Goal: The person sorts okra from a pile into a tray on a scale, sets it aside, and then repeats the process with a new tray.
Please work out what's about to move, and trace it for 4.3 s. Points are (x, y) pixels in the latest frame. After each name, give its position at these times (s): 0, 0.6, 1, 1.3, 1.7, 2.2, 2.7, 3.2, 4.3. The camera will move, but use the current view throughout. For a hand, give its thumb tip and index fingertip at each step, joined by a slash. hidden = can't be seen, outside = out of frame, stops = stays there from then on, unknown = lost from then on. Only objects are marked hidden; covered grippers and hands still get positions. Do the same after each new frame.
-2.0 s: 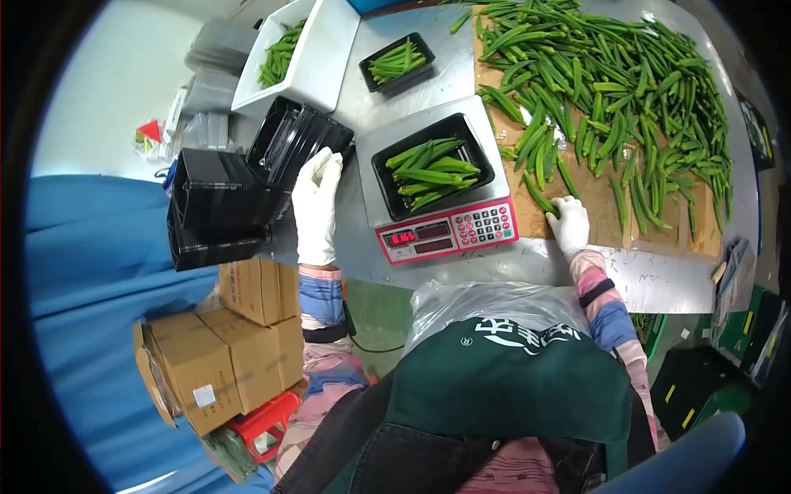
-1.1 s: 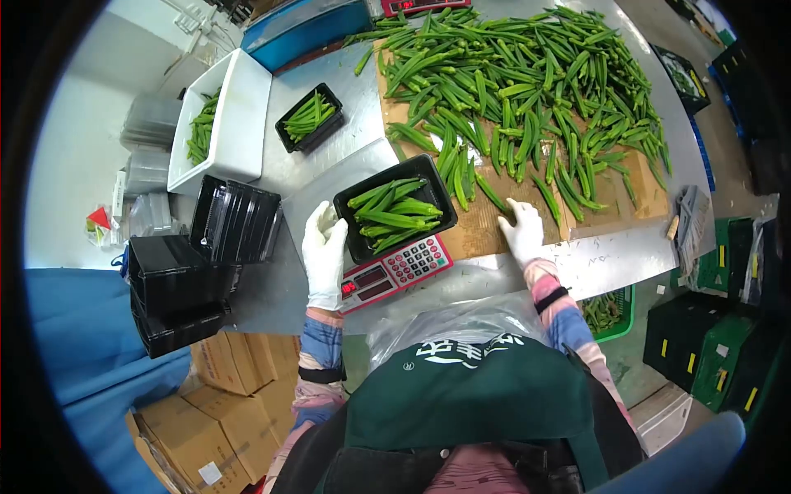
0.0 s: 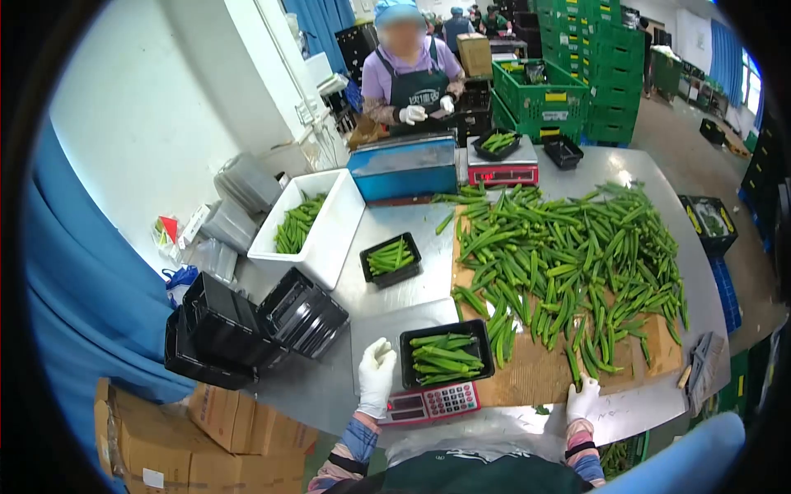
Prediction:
black plastic tray: (446, 354) (447, 354) (447, 353) (447, 353) (447, 353) (447, 353) (447, 353) (447, 353) (404, 283)
left hand: (392, 354)/(384, 341) (410, 366)/(397, 345) (414, 364)/(388, 342) (420, 361)/(393, 338) (422, 361)/(399, 339) (424, 361)/(405, 340) (422, 356)/(404, 335) (334, 367)/(315, 359) (379, 298)/(379, 300)
right hand: (572, 386)/(582, 375) (573, 383)/(579, 378) (575, 382)/(580, 377) (574, 382)/(580, 377) (573, 381)/(579, 379) (573, 382)/(579, 380) (576, 377)/(583, 373) (585, 377)/(586, 375) (577, 384)/(580, 382)

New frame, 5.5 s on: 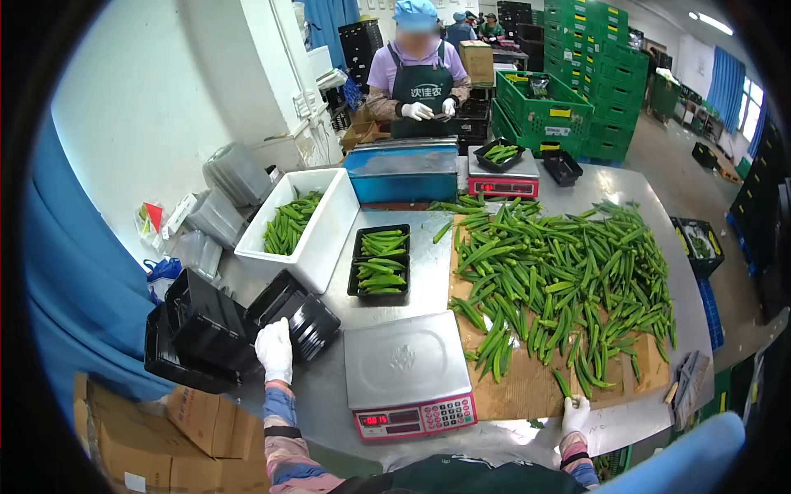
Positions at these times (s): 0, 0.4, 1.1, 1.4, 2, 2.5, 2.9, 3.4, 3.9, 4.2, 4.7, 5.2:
black plastic tray: (287, 309) (284, 307) (397, 365) stops
green okra pod: (562, 384) (562, 384) (562, 384) (562, 384) (562, 384) (562, 384) (570, 384) (568, 396) (565, 409) (565, 409) (563, 392) hidden
green okra pod: hidden hidden hidden hidden hidden hidden hidden (612, 368) (661, 428) hidden hidden hidden
bunch of okra pods: hidden hidden hidden hidden (503, 327) (505, 336) (512, 338) (573, 387) (538, 376) (529, 372) (552, 393) (562, 328)
left hand: (283, 320)/(281, 325) (276, 310)/(276, 318) (419, 379)/(419, 368) (493, 342)/(494, 337) (506, 340)/(498, 330) (511, 350)/(505, 343) (516, 352)/(511, 343) (572, 394)/(571, 385) (544, 383)/(542, 376) (538, 375)/(534, 371) (558, 399)/(559, 389) (566, 337)/(559, 325)
right hand: (567, 398)/(571, 398) (567, 401)/(571, 398) (557, 397)/(566, 386) (559, 394)/(566, 387) (559, 396)/(566, 390) (560, 397)/(566, 391) (569, 395)/(569, 392) (605, 377)/(598, 376) (650, 436)/(647, 437) (665, 428)/(666, 426) (595, 397)/(597, 385) (612, 376)/(610, 368)

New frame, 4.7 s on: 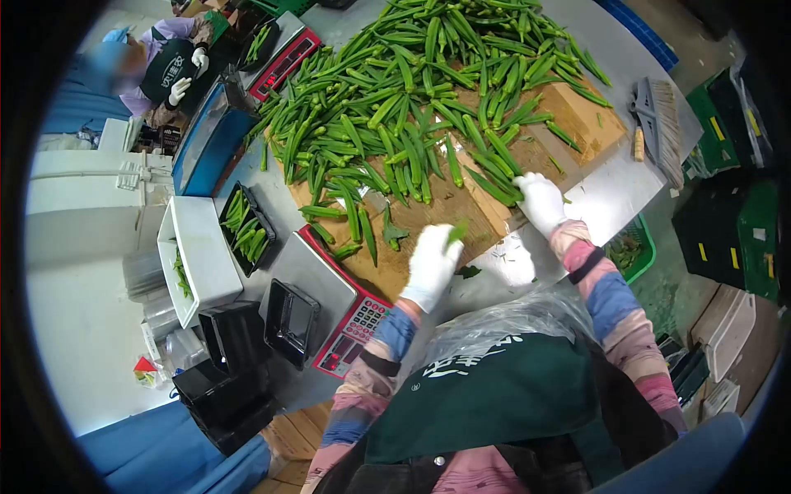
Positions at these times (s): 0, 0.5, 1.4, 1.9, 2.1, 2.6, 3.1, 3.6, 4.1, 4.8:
bunch of okra pods: (445, 241) (411, 156) (362, 140) (396, 144) (404, 160) (420, 172) (459, 239) (474, 250) (472, 258) (442, 295)
bunch of okra pods: hidden (515, 163) (532, 137) (508, 144) (493, 162) (481, 174) (502, 217) (502, 226) hidden hidden
left hand: (458, 244)/(453, 230) (424, 162)/(406, 155) (379, 146)/(375, 136) (400, 153)/(389, 143) (414, 169)/(397, 160) (429, 187)/(405, 173) (478, 235)/(479, 221) (486, 243)/(489, 229) (462, 255)/(483, 241) (418, 300)/(456, 273)
right hand: (524, 201)/(516, 186) (521, 171)/(514, 160) (520, 144)/(524, 140) (510, 163)/(524, 145) (499, 179)/(508, 156) (491, 196)/(494, 179) (499, 223)/(483, 213) (493, 249)/(493, 223) (487, 259)/(502, 251) (464, 335)/(466, 301)

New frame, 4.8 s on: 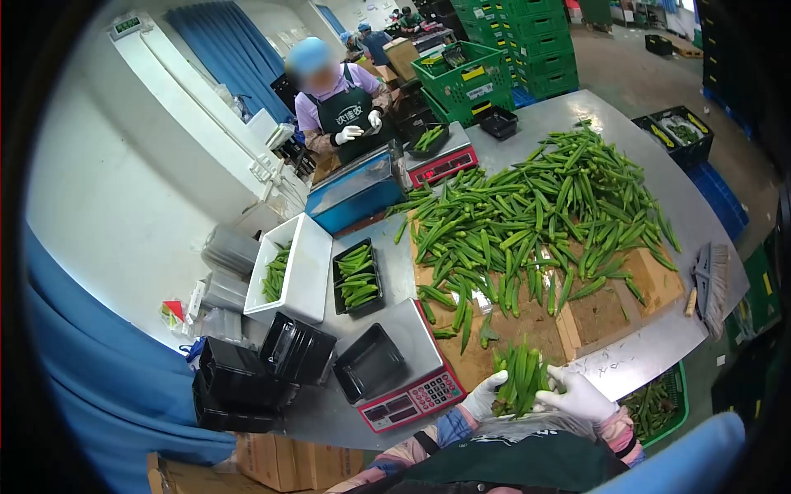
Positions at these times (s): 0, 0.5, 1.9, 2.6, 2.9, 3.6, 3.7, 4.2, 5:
black plastic tray: (371, 363) (371, 363) (371, 363) (368, 361) (373, 362) (355, 364) stops
bunch of okra pods: (520, 377) (496, 381) (350, 366) (368, 361) (368, 363) (353, 366) stops
curved okra pod: hidden (588, 358) (455, 378) (455, 385) (461, 385) (420, 383) (385, 363) hidden hidden
green okra pod: hidden hidden hidden hidden hidden hidden hidden (440, 395) (342, 363)
left hand: (504, 373)/(534, 366) (483, 375)/(518, 366) (422, 388)/(410, 360) (371, 374)/(360, 352) (362, 363)/(358, 350) (404, 386)/(412, 379) (384, 373)/(388, 366) (426, 404)/(430, 389) (319, 377)/(318, 372)
right hand: (536, 397)/(541, 380) (585, 374)/(583, 378) (451, 398)/(448, 393) (450, 406)/(450, 400) (455, 406)/(455, 398) (422, 413)/(430, 396) (429, 411)/(433, 395) (429, 381)/(429, 370) (448, 388)/(447, 378)

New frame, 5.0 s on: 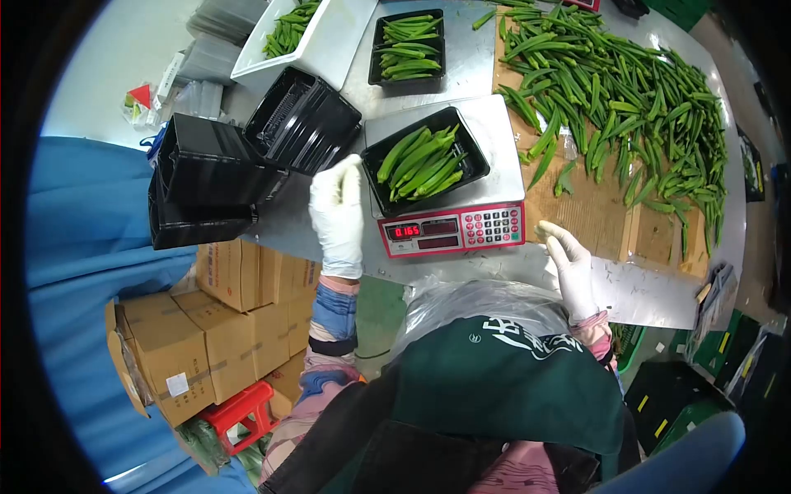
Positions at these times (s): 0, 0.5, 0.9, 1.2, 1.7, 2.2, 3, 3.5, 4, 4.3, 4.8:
black plastic tray: (425, 161) (425, 161) (425, 159) (426, 111) (404, 61) stops
black plastic tray: hidden hidden hidden hidden (284, 112) (293, 111) (444, 150) stops
bunch of okra pods: (423, 163) (423, 163) (422, 162) (425, 112) (401, 62) stops
left hand: (355, 172)/(353, 162) (339, 175)/(336, 164) (389, 196)/(386, 190) (381, 132)/(382, 131) (378, 77)/(372, 73) (293, 122)/(292, 126) (442, 189)/(444, 175) (483, 216)/(487, 196) (462, 194)/(465, 177) (439, 187)/(440, 173) (428, 198)/(428, 187)
right hand: (545, 241)/(541, 226) (535, 249)/(528, 241) (536, 247)/(529, 241) (536, 247)/(529, 241) (541, 244)/(535, 239) (529, 248)/(524, 243) (543, 254)/(537, 248) (586, 185)/(591, 179) (590, 157)/(596, 158) stops

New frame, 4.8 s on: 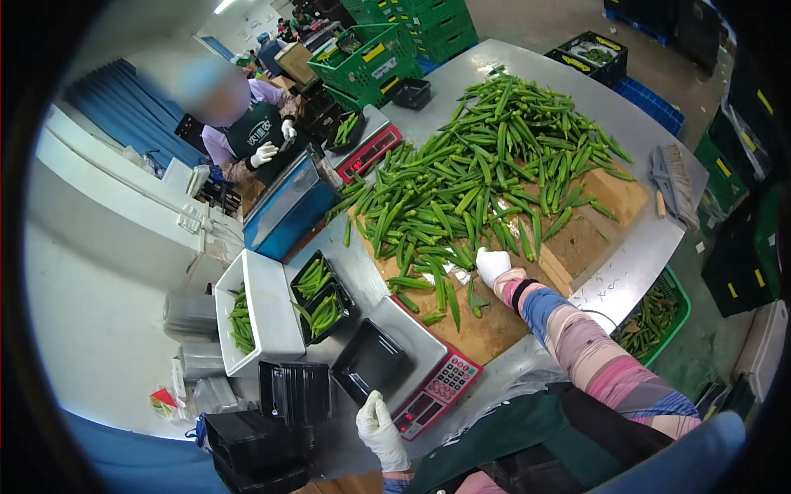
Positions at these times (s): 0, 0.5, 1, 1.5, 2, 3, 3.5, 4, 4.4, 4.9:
green okra pod: hidden (473, 262) (523, 297) (609, 298) hidden hidden hidden hidden hidden hidden
green okra pod: hidden (462, 262) (513, 297) (554, 311) (555, 312) hidden hidden hidden hidden hidden
heap of okra pods: hidden hidden hidden hidden hidden (486, 162) (486, 162) (487, 149) (493, 225) (531, 272)
left hand: (379, 403)/(376, 397) (380, 398)/(377, 392) (416, 374)/(413, 364) (438, 374)/(435, 363) (445, 372)/(442, 362) (438, 327)/(433, 318) (440, 192)/(426, 186) (499, 180)/(469, 161) (513, 245)/(500, 230) (527, 322)/(521, 292)
right hand: (482, 261)/(484, 255) (478, 279)/(487, 271) (526, 316)/(533, 302) (611, 315)/(618, 313) (554, 330)/(562, 326) (588, 205)/(591, 209) (507, 135)/(523, 119) (501, 157)/(512, 141) (509, 224)/(507, 211) (574, 267)/(568, 256)

